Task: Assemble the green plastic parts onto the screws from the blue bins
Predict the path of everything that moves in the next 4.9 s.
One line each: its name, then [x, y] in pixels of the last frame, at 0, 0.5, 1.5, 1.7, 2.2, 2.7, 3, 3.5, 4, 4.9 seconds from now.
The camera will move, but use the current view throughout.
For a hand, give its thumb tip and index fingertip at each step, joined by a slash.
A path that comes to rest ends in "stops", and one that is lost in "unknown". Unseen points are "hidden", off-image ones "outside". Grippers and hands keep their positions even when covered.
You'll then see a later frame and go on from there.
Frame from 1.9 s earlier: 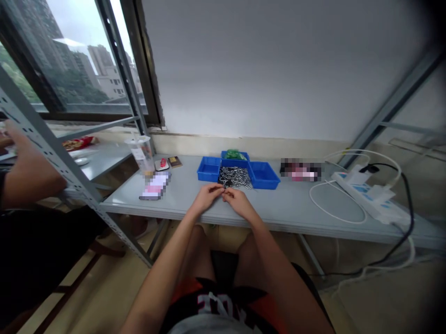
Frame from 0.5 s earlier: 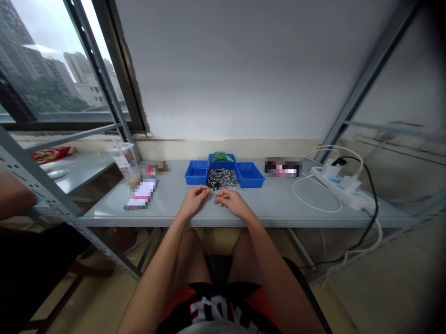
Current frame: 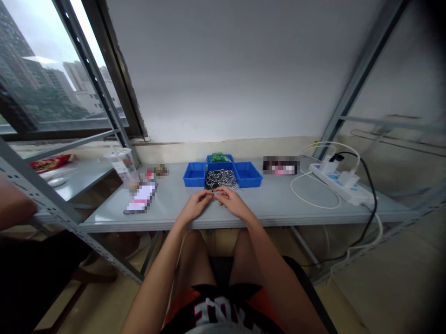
small silver screw: hidden hidden hidden hidden [238, 188] [217, 195] [217, 197] stops
right hand: [215, 196]/[214, 193] [219, 193]/[218, 193] [239, 183]/[241, 175] [241, 191]/[243, 188] [239, 189]/[238, 189] [221, 197]/[220, 200] [222, 199]/[220, 200] [220, 204]/[217, 206] [219, 205]/[217, 207] [221, 201]/[218, 203]

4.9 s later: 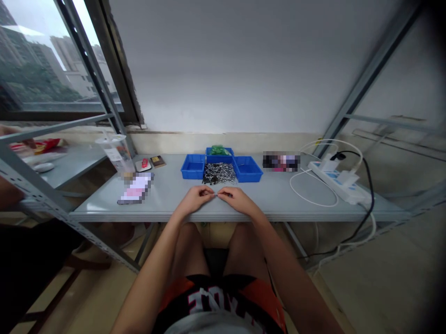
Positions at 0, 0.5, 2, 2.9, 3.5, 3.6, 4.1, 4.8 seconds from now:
left hand: [216, 196]/[215, 196] [212, 193]/[213, 195] [214, 193]/[214, 193] [208, 189]/[208, 189] [216, 196]/[215, 194] [214, 194]/[213, 193] [211, 188]/[211, 194] [211, 192]/[212, 194]

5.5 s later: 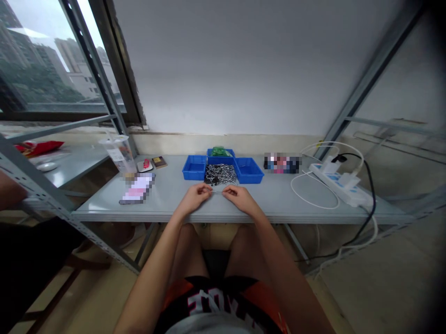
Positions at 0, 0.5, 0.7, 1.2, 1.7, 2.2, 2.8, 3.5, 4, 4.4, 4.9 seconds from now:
small silver screw: [218, 191] [218, 192] [218, 193] [218, 191] [218, 193] [239, 173] hidden hidden hidden hidden hidden
right hand: [223, 194]/[222, 195] [224, 194]/[223, 194] [223, 194]/[223, 194] [222, 196]/[221, 196] [223, 195]/[220, 197] [240, 180]/[240, 175] [236, 182]/[235, 176] [212, 194]/[208, 190] [214, 194]/[212, 190] [219, 190]/[218, 192] [218, 190]/[216, 193]

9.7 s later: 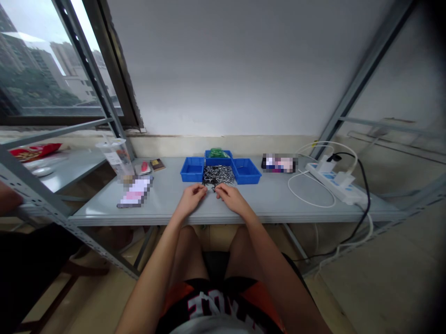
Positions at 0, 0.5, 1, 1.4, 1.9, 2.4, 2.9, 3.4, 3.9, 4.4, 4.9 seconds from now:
small silver screw: [212, 189] [213, 188] [211, 189] [212, 189] [212, 189] [212, 189] [212, 189] [212, 189] [212, 190] [237, 169] hidden
right hand: [217, 190]/[216, 194] [217, 188]/[216, 193] [217, 191]/[216, 194] [217, 190]/[216, 195] [217, 190]/[217, 196] [218, 189]/[217, 195] [217, 189]/[215, 191] [218, 189]/[216, 192] [221, 196]/[214, 195] [236, 176]/[234, 169] [238, 189]/[236, 184]

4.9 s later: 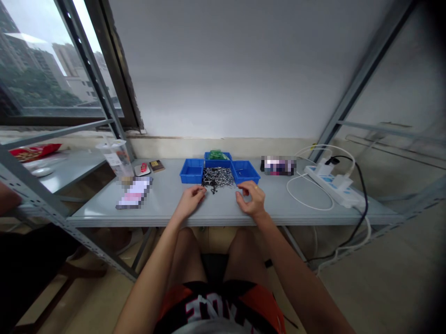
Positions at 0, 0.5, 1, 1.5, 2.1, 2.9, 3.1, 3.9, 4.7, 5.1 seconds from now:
small silver screw: [236, 186] [218, 190] [221, 190] [216, 190] [214, 192] stops
small black screw: hidden [210, 186] [207, 186] [198, 189] stops
left hand: [206, 190]/[207, 193] [214, 190]/[214, 190] [208, 188]/[210, 190] [212, 196]/[213, 194] [212, 197]/[214, 196] [214, 196]/[214, 196] [213, 196]/[213, 196] [212, 195]/[214, 195] [213, 195]/[212, 195] [216, 198]/[215, 198]
right hand: [237, 191]/[235, 186] [221, 195]/[218, 194] [223, 194]/[220, 194] [220, 196]/[217, 192] [217, 197]/[215, 195] [218, 197]/[216, 197] stops

